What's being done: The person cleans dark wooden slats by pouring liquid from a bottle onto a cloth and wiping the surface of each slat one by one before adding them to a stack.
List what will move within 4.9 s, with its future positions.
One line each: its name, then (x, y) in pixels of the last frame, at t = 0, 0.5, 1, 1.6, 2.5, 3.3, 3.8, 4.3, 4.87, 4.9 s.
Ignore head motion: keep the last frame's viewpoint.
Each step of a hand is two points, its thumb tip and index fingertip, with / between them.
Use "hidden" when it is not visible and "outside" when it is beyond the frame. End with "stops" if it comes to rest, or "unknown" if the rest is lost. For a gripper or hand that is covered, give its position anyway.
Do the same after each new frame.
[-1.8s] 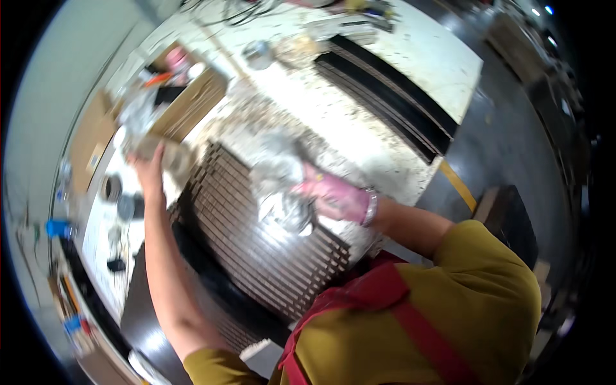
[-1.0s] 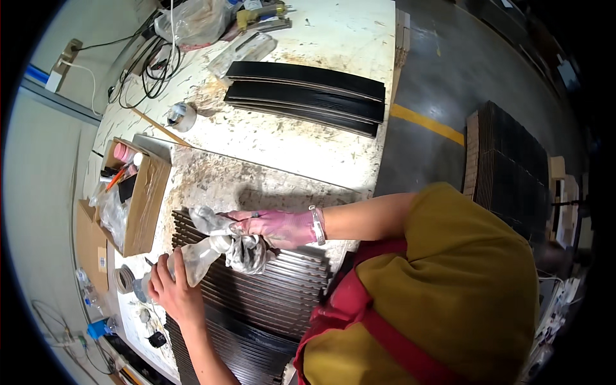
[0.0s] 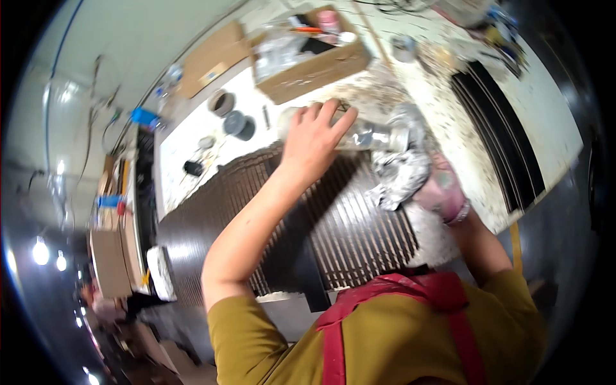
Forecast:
clear plastic bottle: (342, 133) (289, 94) stops
stained white cloth: (402, 164) (383, 158) (407, 171) (285, 247) (263, 190) (292, 295) (306, 281) (287, 279) (284, 239) (276, 216)
dark wooden slat: (300, 245) (300, 245) (300, 245) (311, 236) (318, 229) (306, 225) (298, 232) (311, 231) (311, 241) (312, 241)
left hand: (331, 145)/(354, 110) (298, 92)/(271, 81) (228, 240)/(230, 235) (324, 301)/(323, 295) (320, 308)/(319, 306) (318, 306)/(316, 306) (303, 302)/(324, 291) (326, 307)/(304, 300) stops
right hand: (426, 140)/(400, 135) (405, 145)/(379, 137) (419, 150)/(395, 151) (292, 252)/(290, 237) (278, 188)/(278, 180) (306, 283)/(303, 280) (299, 283)/(301, 276) (309, 280)/(307, 274) (284, 205)/(291, 205) (286, 205)/(291, 203)

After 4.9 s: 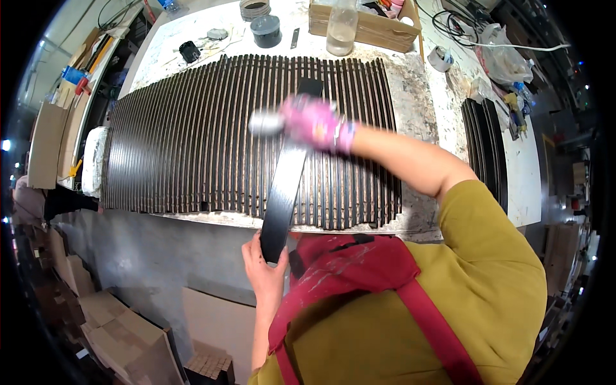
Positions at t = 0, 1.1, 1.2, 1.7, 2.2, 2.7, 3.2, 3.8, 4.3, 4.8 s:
stained white cloth: (270, 122) (262, 202) (291, 126) (340, 193) (413, 176) (447, 193) (529, 140) (527, 219) (521, 213) (459, 189)
dark wooden slat: (289, 168) (293, 169) (294, 171) (302, 172) (336, 121) (396, 137) (457, 181) (463, 153) (478, 163) (479, 160)
dark wooden slat: hidden hidden hidden (389, 132) (389, 132) (389, 132) (389, 132) (389, 132) (389, 132) (374, 143)
left hand: (282, 248)/(261, 232) (247, 249)/(267, 242) (248, 244)/(272, 237) (299, 220)/(319, 225) (325, 213)/(325, 198) (359, 186)/(366, 169) (423, 202)/(421, 211) (465, 172)/(460, 154) (478, 189)/(482, 168) (380, 174)/(379, 136)
right hand: (288, 115)/(292, 117) (286, 203)/(283, 198) (293, 127)/(294, 121) (343, 187)/(330, 178) (429, 160)/(412, 151) (452, 190)/(451, 184) (535, 134)/(531, 135) (535, 217)/(533, 214) (529, 213)/(527, 208) (467, 189)/(455, 182)

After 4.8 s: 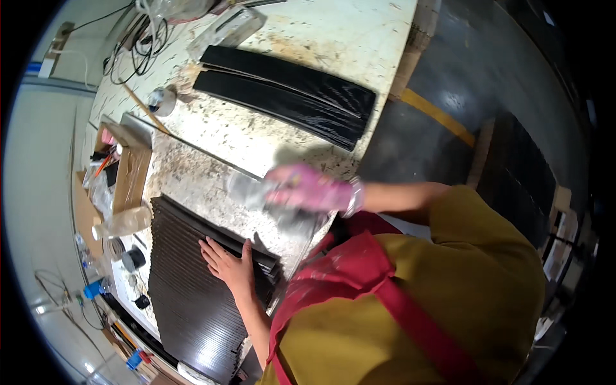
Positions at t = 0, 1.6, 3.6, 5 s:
stained white cloth: (268, 200) (282, 185) (170, 165) (177, 164)
dark wooden slat: (219, 234) (223, 204) (237, 198) (245, 200)
left hand: (245, 244)/(210, 238) (274, 219)/(248, 203) (301, 233)/(274, 239) (318, 241)/(288, 259)
right hand: (266, 199)/(263, 192) (270, 167)/(264, 163) (166, 170)/(181, 161) (177, 161)/(186, 159)

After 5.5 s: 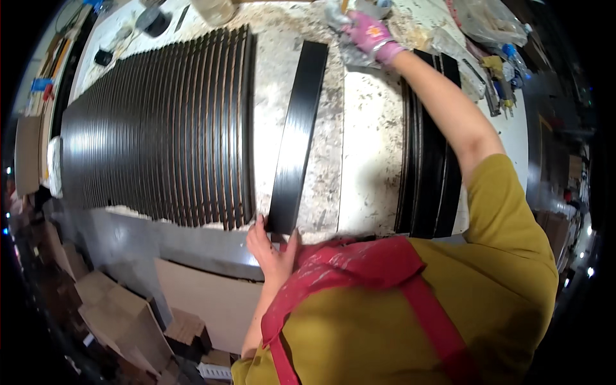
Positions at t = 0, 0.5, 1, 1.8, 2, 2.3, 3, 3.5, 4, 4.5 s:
stained white cloth: (346, 34) (264, 110) (279, 44) (263, 77) (282, 38) (292, 33) (251, 132) (255, 251) (273, 212) (273, 188)
dark wooden slat: (296, 135) (290, 146) (285, 152) (287, 159) (283, 157) (280, 159) (279, 164) (285, 153) (288, 152) (290, 148)
left hand: (292, 234)/(260, 215) (275, 231)/(302, 225) (269, 240)/(294, 233) (265, 245)/(290, 240) (262, 244)/(287, 239) (258, 249)/(283, 246) (255, 218)/(288, 216) (258, 213)/(279, 207) (259, 210)/(287, 205) (258, 211)/(287, 204)
right hand: (339, 27)/(339, 19) (276, 132)/(272, 127) (270, 40)/(275, 45) (272, 69)/(277, 68) (281, 43)/(290, 49) (291, 43)/(294, 51) (274, 149)/(270, 135) (291, 244)/(277, 230) (305, 217)/(288, 206) (305, 208)/(292, 194)

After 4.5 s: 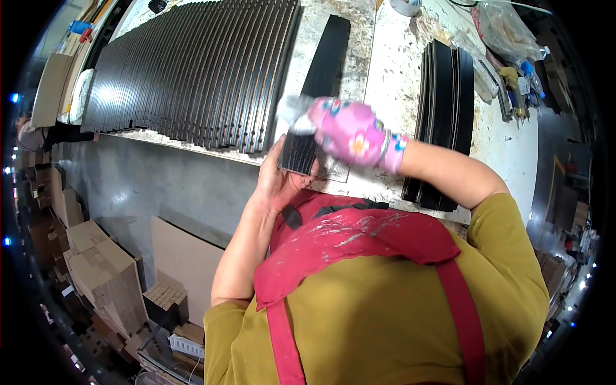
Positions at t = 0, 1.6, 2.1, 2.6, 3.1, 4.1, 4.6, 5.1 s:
stained white cloth: (298, 114) (323, 96) (400, 127) (498, 135) (487, 151) (380, 19) (351, 87) (307, 48)
dark wooden slat: (320, 89) (326, 69) (318, 75) (413, 96) (431, 65) (327, 77) (328, 93) (323, 98)
left hand: (277, 139)/(305, 140) (288, 99)/(331, 101) (309, 115)/(315, 113) (389, 136)/(385, 123) (390, 138)/(387, 106) (333, 138)/(312, 109) (314, 120)/(317, 110) (308, 120)/(323, 128)
right hand: (323, 139)/(314, 123) (335, 122)/(331, 113) (395, 108)/(400, 111) (518, 128)/(513, 118) (502, 144)/(498, 135) outside (341, 65)/(345, 52) (315, 63)/(312, 60)

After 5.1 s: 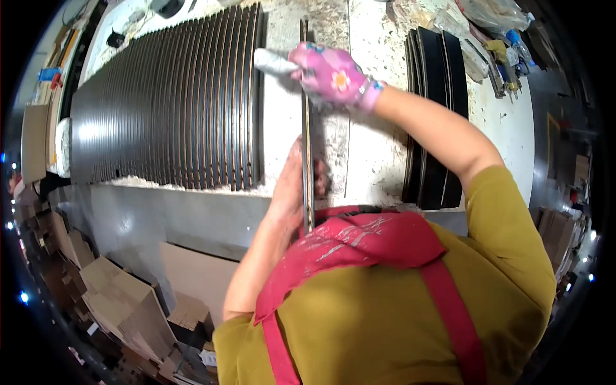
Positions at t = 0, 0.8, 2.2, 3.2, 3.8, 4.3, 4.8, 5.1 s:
stained white cloth: (279, 64) (272, 183) (492, 113) (463, 88) (367, 48) (316, 31) (273, 125) (299, 54)
dark wooden slat: (307, 125) (304, 118) (431, 116) (449, 113) stops
dark wooden slat: (257, 96) (257, 96) (257, 96) (247, 89) (309, 129) (310, 129) (310, 128) (311, 120)
left hand: (295, 146)/(312, 149) (283, 170)/(303, 174) (420, 129)/(406, 125) (268, 143)/(243, 104) (295, 171)/(305, 157) (284, 178)/(318, 185) (285, 173)/(313, 176) (283, 148)/(317, 153)
right hand: (291, 81)/(286, 77) (304, 181)/(282, 162) (507, 104)/(505, 90) (481, 73)/(469, 61) (361, 40)/(348, 31) (308, 25)/(311, 29) (296, 130)/(285, 126) (298, 88)/(294, 90)

